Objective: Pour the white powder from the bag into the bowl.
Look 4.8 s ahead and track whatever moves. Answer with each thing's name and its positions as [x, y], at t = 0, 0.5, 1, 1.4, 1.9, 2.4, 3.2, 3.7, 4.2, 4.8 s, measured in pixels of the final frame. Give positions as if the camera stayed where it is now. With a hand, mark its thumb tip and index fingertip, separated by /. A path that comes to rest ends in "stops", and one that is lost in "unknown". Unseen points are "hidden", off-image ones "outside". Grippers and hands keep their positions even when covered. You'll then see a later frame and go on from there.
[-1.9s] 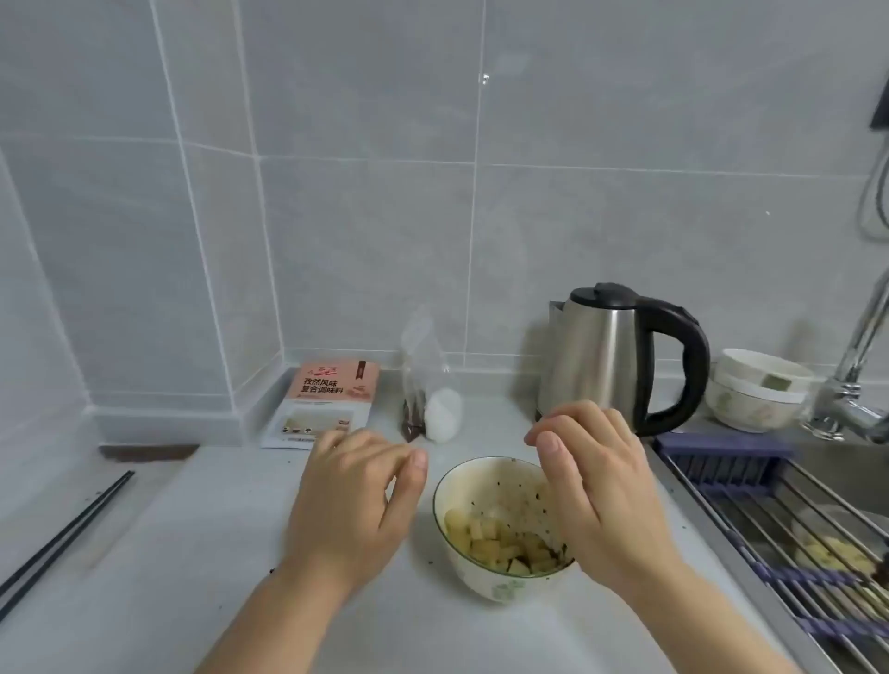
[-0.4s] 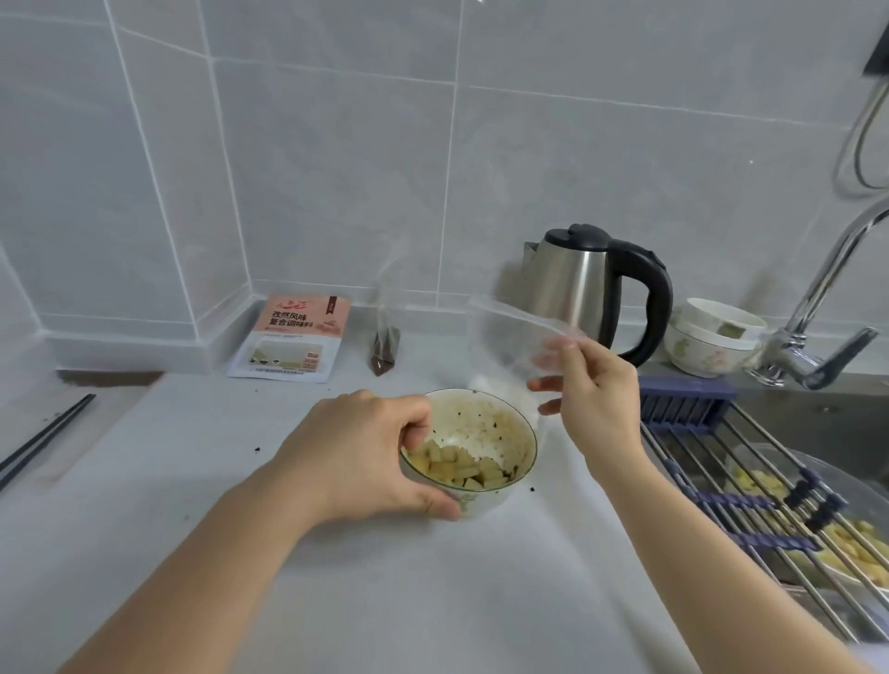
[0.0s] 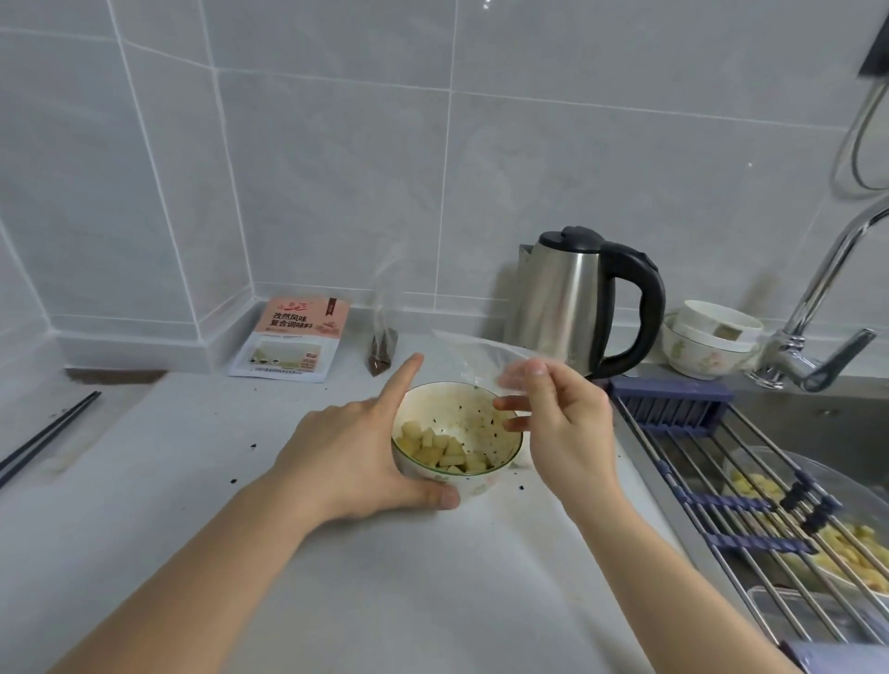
floral ceramic bowl of diced food: [456, 441] [427, 416] [369, 394] stops
clear zip bag of white powder: [493, 389] [501, 404] [485, 409] [438, 401] [442, 417] [446, 426] [453, 441] [450, 443] [448, 439] [459, 442]
left hand: [464, 505]/[427, 353] [450, 469]/[402, 333] [421, 369]/[401, 402] [407, 364]/[414, 418] [426, 395]/[433, 436] [430, 405]/[436, 443] [437, 407]/[433, 455] [449, 419]/[440, 467] [447, 419]/[436, 452] [433, 404]/[436, 438]
right hand: [538, 364]/[509, 376] [544, 355]/[513, 377] [511, 366]/[500, 396] [465, 412]/[463, 435] [444, 429]/[449, 451] [438, 419]/[450, 454] [461, 414]/[454, 462] [455, 430]/[455, 458] [443, 452]/[448, 465] [448, 423]/[456, 447]

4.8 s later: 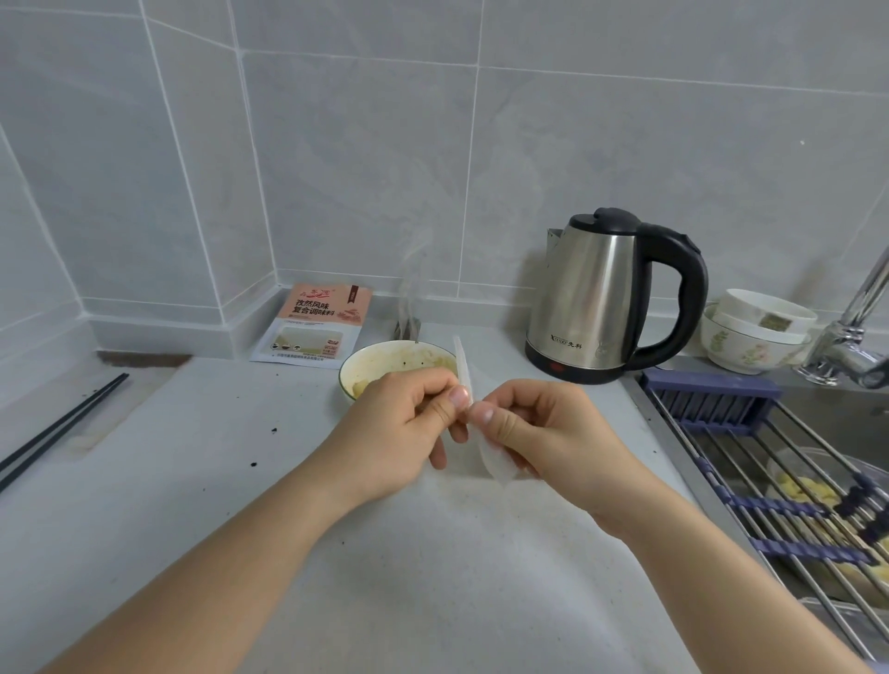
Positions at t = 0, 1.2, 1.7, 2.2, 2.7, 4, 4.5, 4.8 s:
clear zip bag of white powder: [485, 428] [505, 413] [516, 405] [449, 332] [333, 293] [400, 335] [405, 360] [405, 356]
left hand: [457, 389]/[459, 424] [448, 390]/[442, 425] [451, 370]/[459, 423] [422, 329]/[464, 344] [257, 270]/[283, 285] [360, 290]/[350, 292] [372, 294]/[353, 303] [364, 287]/[343, 298]
right hand: [472, 408]/[481, 434] [545, 376]/[553, 371] [532, 369]/[567, 408] [479, 255]/[496, 293] [436, 425]/[436, 395] [491, 388]/[498, 392] [486, 400]/[490, 415] [486, 397]/[484, 413]

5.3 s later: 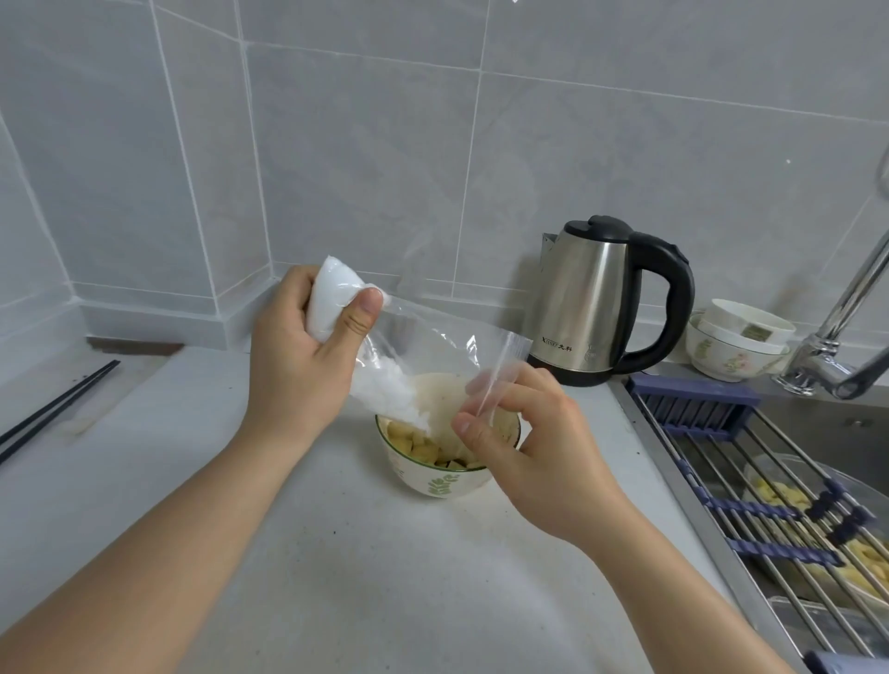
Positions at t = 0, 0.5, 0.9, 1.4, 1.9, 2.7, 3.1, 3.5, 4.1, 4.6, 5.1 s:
clear zip bag of white powder: [406, 360] [397, 350] [394, 350] [395, 350] [400, 356] [414, 371] [397, 351] [398, 345] [396, 354] [404, 349] [400, 341]
left hand: [373, 288]/[348, 299] [364, 280]/[333, 290] [361, 276]/[328, 279] [362, 276]/[329, 279] [409, 368]/[354, 289] [383, 394]/[379, 353] [384, 391]/[370, 359] [375, 364]/[361, 318] [373, 356]/[362, 310] [390, 344]/[364, 321] [383, 337]/[358, 316]
right hand: [462, 412]/[468, 430] [459, 414]/[462, 425] [473, 405]/[466, 410] [467, 408]/[465, 421] [476, 400]/[469, 411] [480, 384]/[472, 393] [447, 324]/[437, 347] [452, 360]/[448, 379] [427, 396]/[433, 398] [421, 393]/[443, 396] [435, 371]/[436, 387]

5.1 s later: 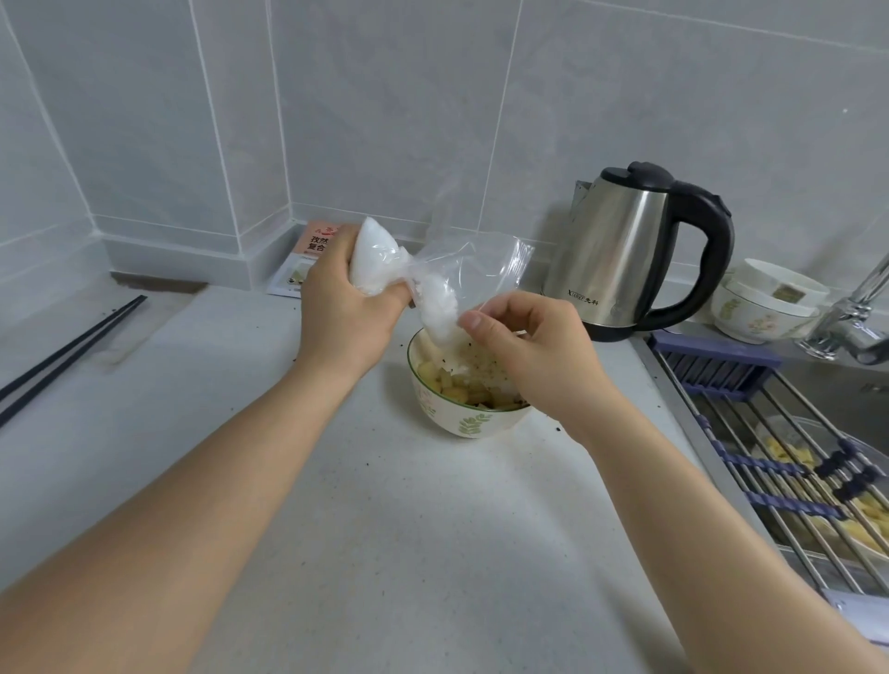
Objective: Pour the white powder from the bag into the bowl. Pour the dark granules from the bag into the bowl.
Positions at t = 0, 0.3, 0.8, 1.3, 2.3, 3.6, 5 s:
clear zip bag of white powder: [435, 282] [436, 285] [438, 284] [438, 286] [435, 290] [390, 285] [367, 310]
left hand: [416, 278]/[393, 256] [421, 278]/[399, 258] [417, 280]/[397, 253] [418, 283]/[397, 257] [424, 282]/[396, 255] [397, 298]/[396, 268] [316, 220]/[345, 249]
right hand: [469, 314]/[469, 330] [464, 315]/[467, 333] [466, 317]/[471, 336] [463, 326]/[470, 344] [467, 326]/[474, 345] [432, 209]/[434, 230] [433, 254]/[438, 266]

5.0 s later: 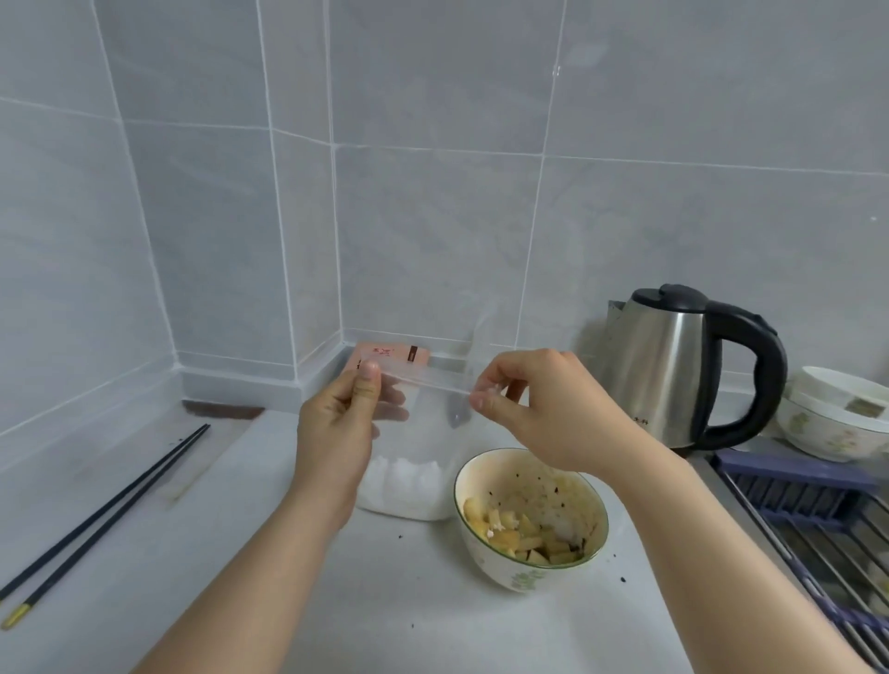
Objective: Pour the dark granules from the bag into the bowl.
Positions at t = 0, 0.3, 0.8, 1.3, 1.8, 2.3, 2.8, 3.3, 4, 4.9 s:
clear zip bag of white powder: [413, 447] [411, 448] [414, 451] [412, 451] [416, 454] [414, 458] [419, 459] [418, 460] [390, 450] hidden
left hand: [368, 363]/[392, 387] [373, 365]/[395, 386] [387, 367]/[404, 384] [398, 379]/[409, 385] [410, 381]/[419, 385] [414, 384]/[419, 392] [413, 382]/[423, 389] [416, 381]/[424, 391] [364, 357]/[373, 369] outside
right hand: [476, 392]/[481, 403] [477, 380]/[477, 390] [460, 385]/[464, 391] [456, 386]/[455, 392] [454, 382]/[453, 392] [452, 386]/[452, 398] [449, 385]/[446, 396] [440, 383]/[444, 392] [456, 380]/[473, 401] outside

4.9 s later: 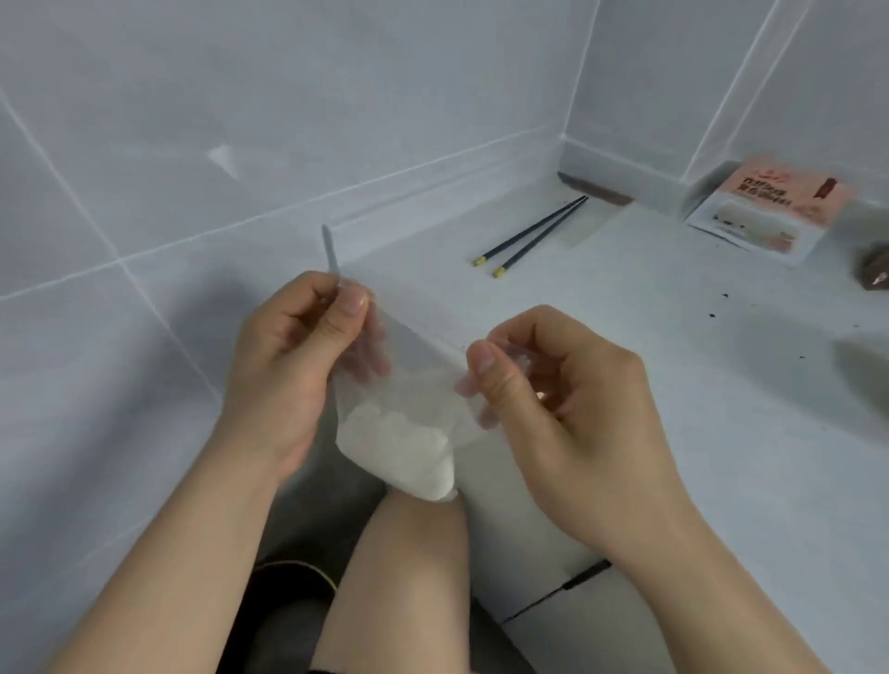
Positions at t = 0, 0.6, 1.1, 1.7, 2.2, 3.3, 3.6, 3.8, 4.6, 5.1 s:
clear zip bag of white powder: [406, 410] [244, 569] [254, 623] hidden hidden hidden hidden hidden hidden hidden
clear zip bag of dark granules: [874, 264] hidden hidden hidden hidden [879, 257] [837, 285] [883, 313] [871, 323] [868, 322]
left hand: [365, 292]/[381, 315] [210, 523]/[224, 531] [228, 536]/[239, 526] [329, 395]/[341, 449] [830, 154]/[754, 249] outside/[861, 273] outside outside outside outside
right hand: [482, 350]/[482, 377] [277, 536]/[291, 542] [297, 517]/[309, 523] [363, 351]/[374, 387] outside/[869, 219] outside outside outside outside outside

